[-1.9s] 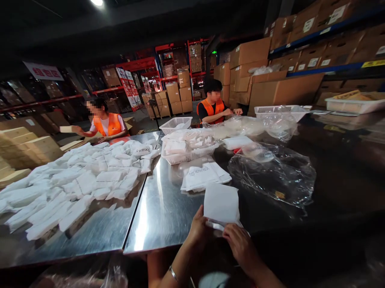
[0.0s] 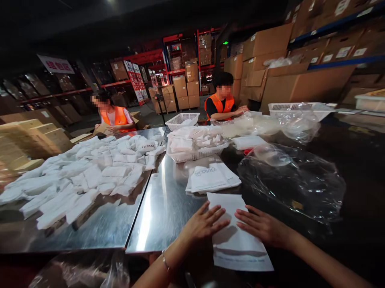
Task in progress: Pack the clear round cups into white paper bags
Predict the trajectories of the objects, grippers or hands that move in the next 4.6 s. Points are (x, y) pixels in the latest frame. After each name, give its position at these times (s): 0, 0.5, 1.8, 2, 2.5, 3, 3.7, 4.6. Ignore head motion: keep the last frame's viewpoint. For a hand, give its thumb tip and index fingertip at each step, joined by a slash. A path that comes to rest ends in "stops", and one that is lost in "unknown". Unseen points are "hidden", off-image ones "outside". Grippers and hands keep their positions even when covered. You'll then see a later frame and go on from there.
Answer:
white paper bag: (236, 231) (205, 242) (169, 210) (168, 211) (164, 210) (153, 213) (149, 198) (160, 211)
left hand: (216, 228)/(226, 221) (193, 249)/(198, 241) (147, 221)/(156, 226) (148, 222)/(155, 226) (145, 220)/(149, 224) unknown
right hand: (248, 229)/(237, 225) (220, 237)/(208, 235) (180, 200)/(190, 207) (180, 200)/(189, 207) (179, 200)/(185, 208) (163, 205)/(156, 201) (169, 203)/(165, 193) (153, 189)/(149, 193)

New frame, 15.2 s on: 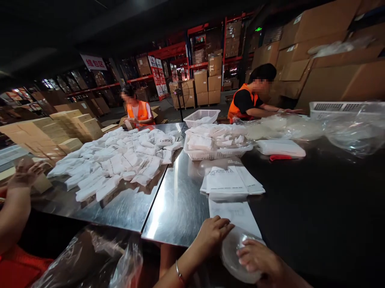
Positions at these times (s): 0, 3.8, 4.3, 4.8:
white paper bag: (235, 218) (220, 219) (222, 220) (226, 239)
left hand: (230, 234)/(234, 225) (189, 234)/(191, 219) (210, 234)/(218, 226) (200, 212)/(211, 213)

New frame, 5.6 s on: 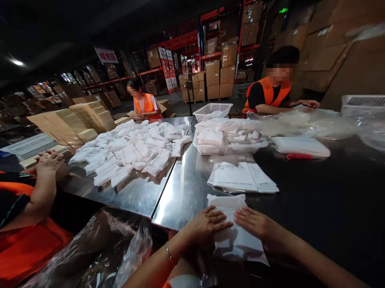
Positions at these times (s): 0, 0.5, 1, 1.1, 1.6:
white paper bag: (235, 227) (237, 228) (231, 218) stops
left hand: (221, 242)/(232, 225) (218, 239)/(226, 240) (209, 217)/(210, 227) (209, 216)/(210, 227) (209, 212)/(211, 220)
right hand: (253, 232)/(232, 221) (261, 247)/(248, 241) unknown

